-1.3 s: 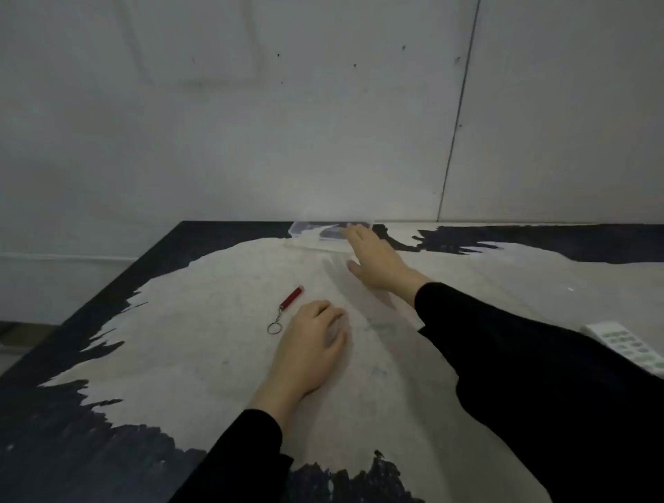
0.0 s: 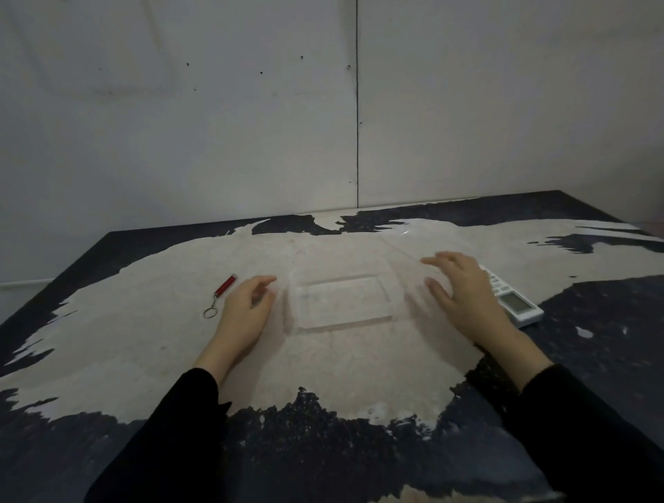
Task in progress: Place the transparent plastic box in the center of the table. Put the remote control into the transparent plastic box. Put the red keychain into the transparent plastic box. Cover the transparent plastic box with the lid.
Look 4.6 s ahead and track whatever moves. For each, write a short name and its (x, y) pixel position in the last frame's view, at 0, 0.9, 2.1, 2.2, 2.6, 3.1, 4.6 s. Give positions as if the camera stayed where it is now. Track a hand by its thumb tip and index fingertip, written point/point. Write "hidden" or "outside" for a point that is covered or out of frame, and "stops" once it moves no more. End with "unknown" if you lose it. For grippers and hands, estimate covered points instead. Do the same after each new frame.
white remote control: (508, 297) (333, 287) stops
red keychain: (221, 291) (221, 291) (321, 260) (339, 274) (345, 306) (358, 315) (358, 315)
transparent plastic lid: (430, 243) (430, 243) (430, 243) (430, 243) (430, 243) (430, 243) (340, 282)
left hand: (275, 289)/(277, 277) (295, 280)/(293, 266) (311, 264)/(317, 260) (335, 275)/(341, 272) (321, 304)/(332, 305) (315, 274)/(318, 266) (302, 284)/(290, 261)
right hand: (428, 279)/(424, 260) (332, 296)/(316, 279) (380, 249)/(376, 239) (349, 277)/(345, 256) (358, 304)/(355, 300) (382, 257)/(378, 251) (376, 267)/(373, 251)

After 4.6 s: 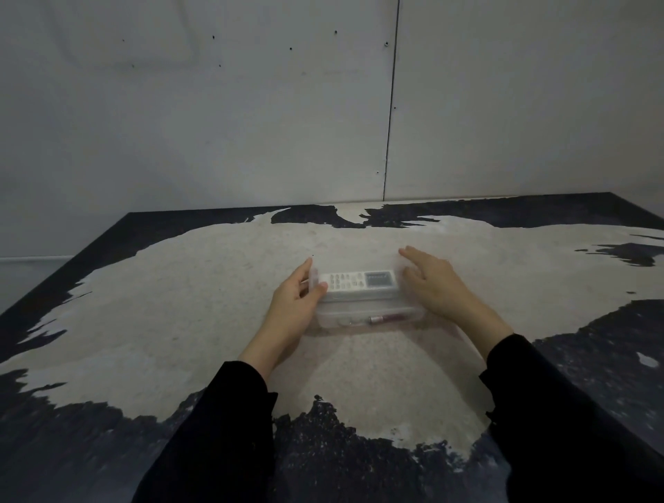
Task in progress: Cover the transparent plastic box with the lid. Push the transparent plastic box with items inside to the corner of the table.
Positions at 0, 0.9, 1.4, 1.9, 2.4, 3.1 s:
transparent plastic box: (364, 301) (368, 300) (359, 298) (359, 299) (382, 289) (553, 200)
white remote control: (357, 283) (357, 283) (357, 283) (355, 281) (373, 274) (539, 197)
red keychain: (382, 318) (382, 318) (382, 318) (387, 313) (392, 309) hidden
transparent plastic lid: (361, 279) (367, 284) (359, 281) (359, 283) (381, 271) (550, 195)
left hand: (323, 280)/(310, 255) (363, 280)/(344, 252) (353, 274)/(355, 257) (355, 288)/(344, 269) (364, 307)/(356, 301) (529, 222)/(526, 216)
right hand: (405, 267)/(401, 249) (375, 281)/(380, 250) (369, 278)/(367, 262) (367, 290)/(370, 277) (409, 302)/(406, 292) (562, 212)/(570, 214)

